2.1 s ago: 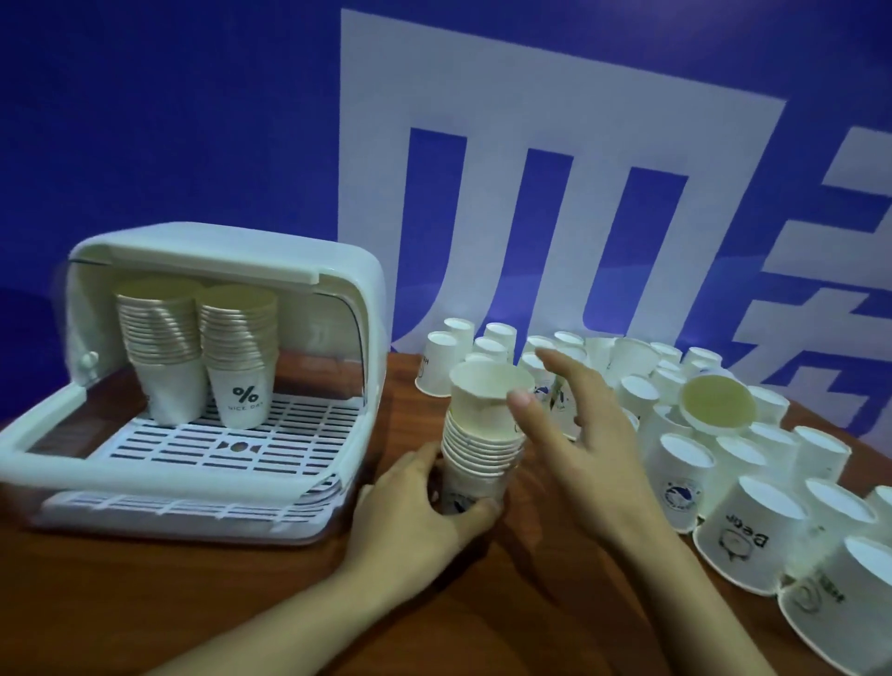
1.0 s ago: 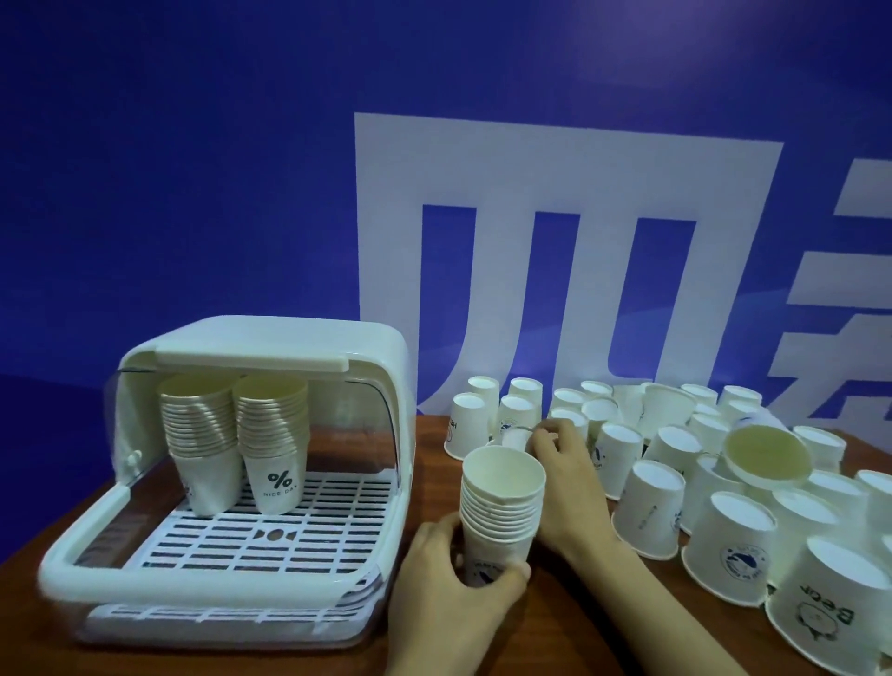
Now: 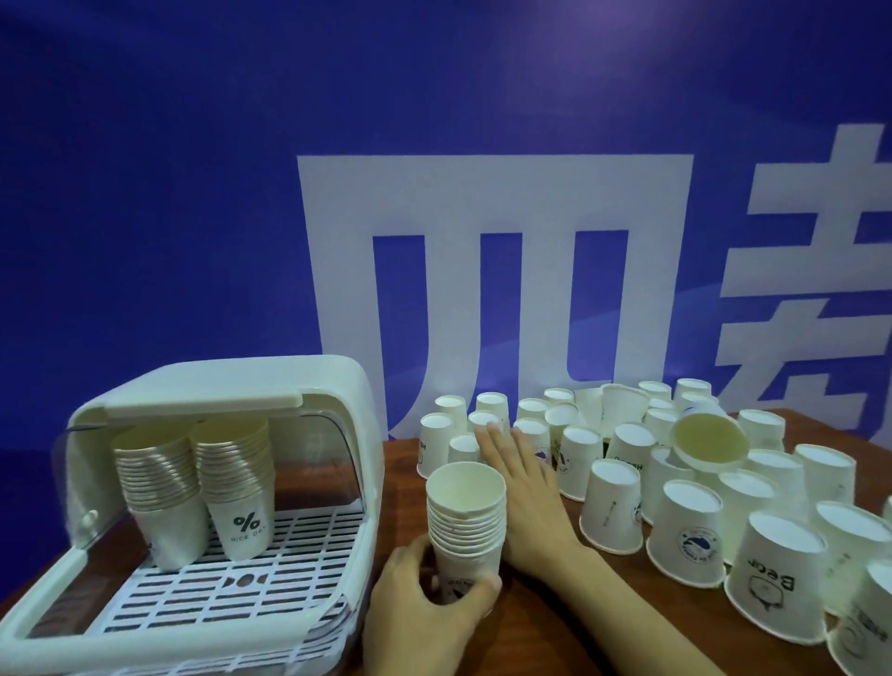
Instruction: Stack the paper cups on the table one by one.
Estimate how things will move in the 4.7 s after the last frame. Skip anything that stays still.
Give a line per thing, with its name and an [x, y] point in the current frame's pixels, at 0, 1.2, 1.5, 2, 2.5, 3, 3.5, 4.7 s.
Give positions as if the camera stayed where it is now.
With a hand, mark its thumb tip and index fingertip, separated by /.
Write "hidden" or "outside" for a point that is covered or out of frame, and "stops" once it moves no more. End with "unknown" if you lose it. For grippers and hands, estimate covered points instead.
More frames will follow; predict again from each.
HELLO smiley paper cup: [499, 463] [448, 449] [455, 486] hidden hidden hidden hidden hidden
white paper cup with small lettering: [612, 505] [612, 505] [612, 505] [617, 499] [518, 405] [480, 444] [477, 484] hidden
blue whale paper cup: [687, 532] [687, 532] [687, 532] [687, 532] [687, 532] [687, 532] [687, 532] [526, 432]
left hand: [507, 575]/[461, 537] [491, 572]/[451, 531] [504, 576]/[461, 542] [509, 577]/[471, 542] [501, 571]/[465, 529] [514, 572]/[477, 527] [511, 574]/[471, 525] [511, 580]/[479, 541]
right hand: [452, 503]/[480, 422] [446, 490]/[450, 428] [462, 457]/[443, 447] [589, 515]/[584, 445] [507, 431]/[551, 425] [465, 469]/[471, 441] [492, 461]/[465, 451] [508, 438]/[549, 420]

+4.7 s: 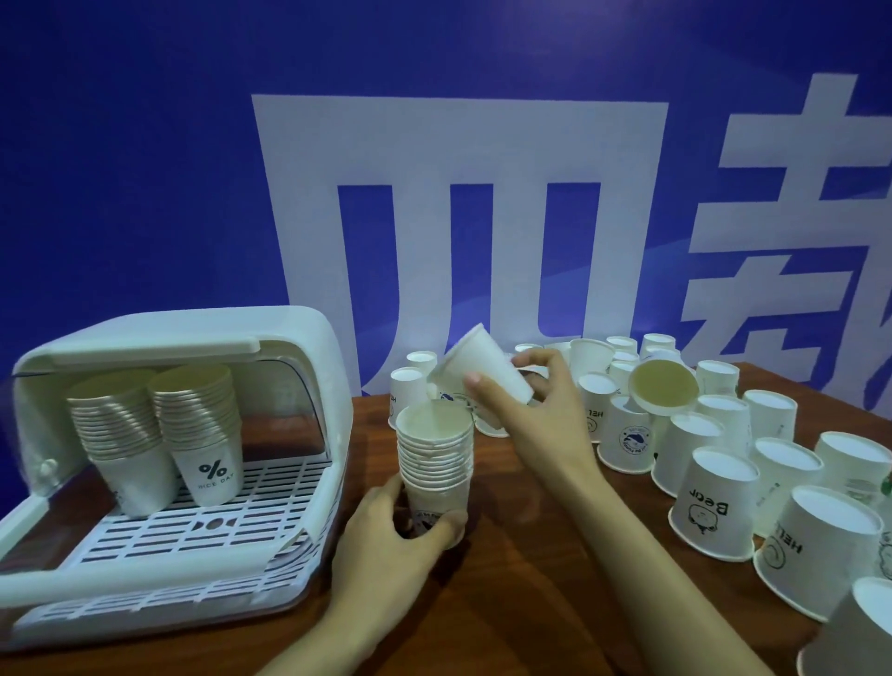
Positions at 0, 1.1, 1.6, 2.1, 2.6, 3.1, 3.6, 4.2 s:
stack of paper cups: [436, 474] [433, 478] [479, 509] [506, 536] [512, 545] [509, 549] [457, 491] [447, 474]
blue whale paper cup: [482, 374] [430, 422] hidden hidden hidden hidden hidden hidden
Hi bunny paper cup: [853, 634] [853, 634] [853, 634] [843, 652] [650, 416] [507, 416] [468, 415] hidden
left hand: [466, 511]/[439, 479] [463, 512]/[437, 470] [504, 550]/[478, 493] [528, 593]/[511, 515] [532, 602]/[516, 530] [529, 582]/[509, 509] [488, 532]/[456, 506] [488, 520]/[452, 461]
right hand: [465, 380]/[508, 364] [443, 418]/[434, 393] [526, 443]/[484, 456] outside/[776, 535] [683, 453]/[730, 428] [533, 447]/[549, 431] [550, 402]/[533, 421] [537, 447]/[543, 418]

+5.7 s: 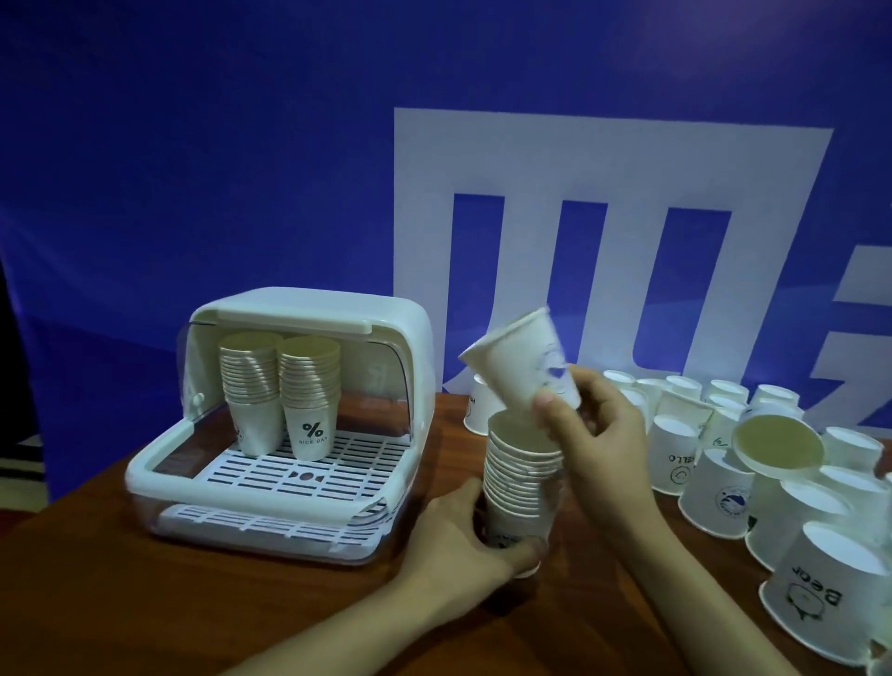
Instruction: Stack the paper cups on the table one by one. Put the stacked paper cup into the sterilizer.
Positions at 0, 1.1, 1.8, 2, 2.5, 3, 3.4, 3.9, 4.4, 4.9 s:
stack of paper cups: [520, 491] [366, 414] [366, 400] [364, 399] [371, 402] [376, 405] [370, 405] stops
blue whale paper cup: [524, 365] [533, 441] [521, 442] [521, 442] [518, 444] [514, 445] [513, 448] [508, 446] [522, 447] [563, 483]
left hand: [542, 541]/[513, 496] [385, 461]/[372, 443] [396, 417]/[344, 440] [387, 413]/[348, 436] [398, 415]/[356, 420] [397, 416]/[358, 438] [384, 419]/[350, 424] [364, 433]/[337, 447] [534, 478]/[501, 510] [515, 475]/[514, 461]
right hand: [545, 394]/[541, 387] [517, 466]/[528, 453] [509, 468]/[522, 452] [510, 468]/[523, 453] [506, 470]/[518, 453] [505, 474]/[516, 455] [505, 474]/[517, 455] [501, 477]/[513, 455] [512, 480]/[545, 451] [545, 514]/[579, 512]

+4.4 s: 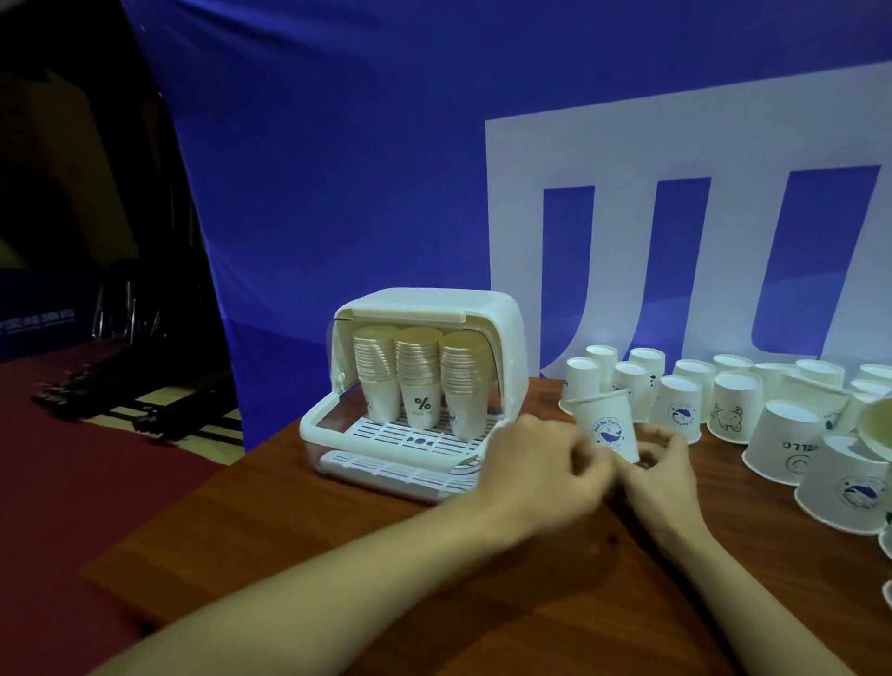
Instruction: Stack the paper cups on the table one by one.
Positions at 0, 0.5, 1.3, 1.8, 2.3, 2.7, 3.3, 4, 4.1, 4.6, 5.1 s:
blue whale paper cup: [608, 426] [652, 463] [703, 457] [683, 458] [674, 475] [677, 472] [682, 474] [673, 467] [673, 466] [670, 463] [678, 472]
blue whale paper cup: [676, 408] [676, 408] [680, 404] [629, 413] [676, 413] [682, 425] [693, 441] [679, 431] [679, 432] [679, 433] hidden
blue whale paper cup: [630, 389] [630, 389] [630, 389] [630, 389] [630, 389] [630, 389] [630, 389] [633, 402] [632, 409] [636, 364] [683, 425]
left hand: [604, 445]/[574, 472] [602, 452]/[601, 440] [663, 433]/[679, 376] [632, 435]/[594, 409] [692, 459]/[671, 416] [669, 410]/[657, 388] [681, 432]/[656, 424] [637, 418]/[625, 366] [644, 418]/[620, 370] [647, 362]/[625, 339] [679, 386]/[682, 365]
right hand: [595, 455]/[632, 432] [629, 489]/[668, 492] [664, 447]/[720, 462] [647, 460]/[695, 480] [634, 471]/[677, 474] [642, 480]/[695, 445] [649, 481]/[692, 470] [643, 476]/[684, 469] [643, 475]/[683, 469] [640, 475]/[681, 471] [640, 478]/[699, 443]

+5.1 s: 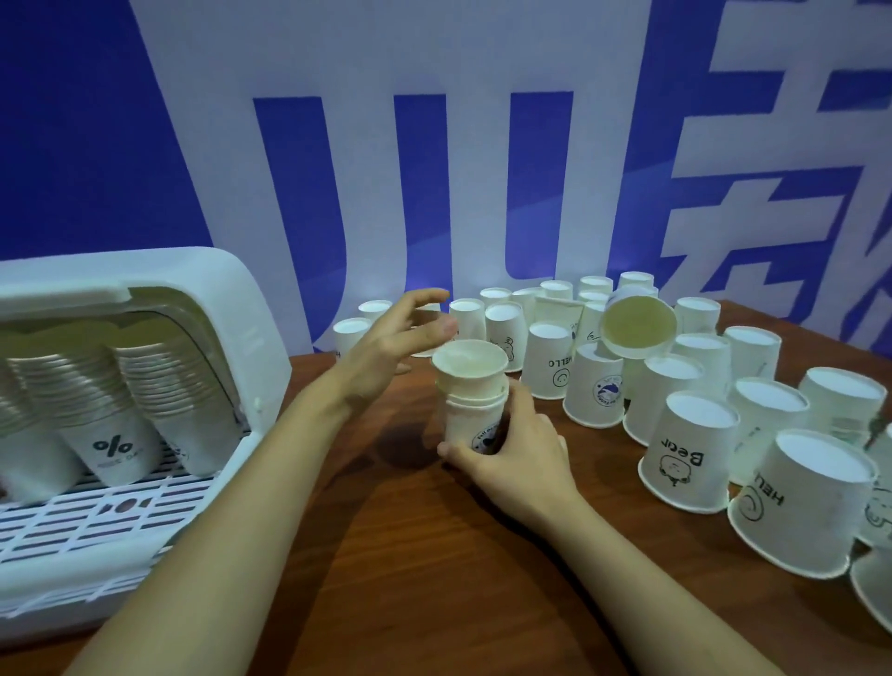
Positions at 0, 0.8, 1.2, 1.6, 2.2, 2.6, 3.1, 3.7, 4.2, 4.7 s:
HELLO smiley paper cup: [353, 339] [349, 338] [376, 332] [306, 355] [298, 342] [286, 346] [341, 329] [429, 301] [476, 337] [486, 330]
left hand: [458, 328]/[457, 303] [388, 370]/[365, 315] [395, 345]/[363, 323] [382, 364]/[360, 324] [380, 382]/[349, 333] [336, 344]/[325, 309] [313, 367]/[307, 347] [382, 279]/[393, 286] [428, 311]/[460, 303] [437, 293]/[467, 294]
right hand: [439, 445]/[487, 383] [435, 450]/[502, 336] [441, 442]/[494, 348] [438, 442]/[489, 353] [438, 440]/[483, 361] [440, 436]/[483, 366] [442, 433]/[480, 374] [441, 437]/[472, 405] stops

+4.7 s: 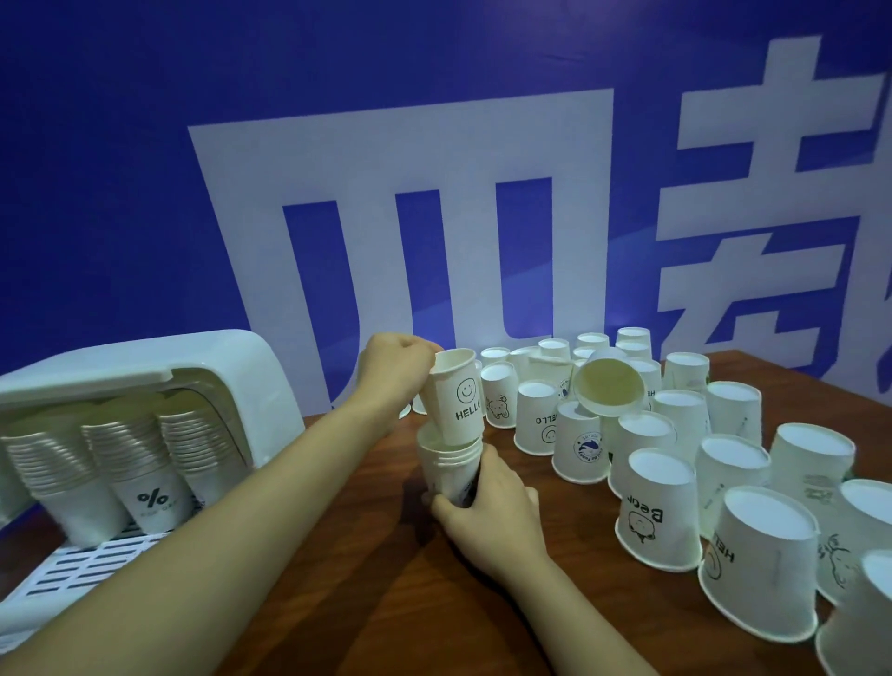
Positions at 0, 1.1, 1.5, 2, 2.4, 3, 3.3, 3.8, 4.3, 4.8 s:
blue whale paper cup: [452, 470] [449, 460] [444, 458] [446, 464] [445, 463] [446, 470] [446, 476] [447, 464] [389, 448] [372, 442]
HELLO smiley paper cup: [453, 396] [445, 428] hidden hidden hidden hidden hidden hidden hidden hidden
percent sign paper cup: [383, 392] [383, 392] [389, 390] [374, 409] [378, 365] [448, 402] [441, 407] [437, 429] [375, 421] [353, 413]
left hand: [421, 362]/[447, 362] [373, 402]/[372, 410] [404, 405]/[392, 353] [373, 427]/[362, 385] [393, 384]/[362, 381] [448, 425]/[415, 387] [448, 384]/[440, 335] [441, 424]/[426, 400] [417, 452]/[370, 428] [397, 456]/[352, 435]
right hand: [429, 489]/[460, 465] [428, 482]/[464, 406] [428, 478]/[464, 406] [433, 483]/[485, 402] [428, 483]/[492, 404] [430, 482]/[490, 403] [435, 489]/[487, 394] [425, 495]/[478, 404] [440, 480]/[473, 417] [413, 383]/[431, 357]

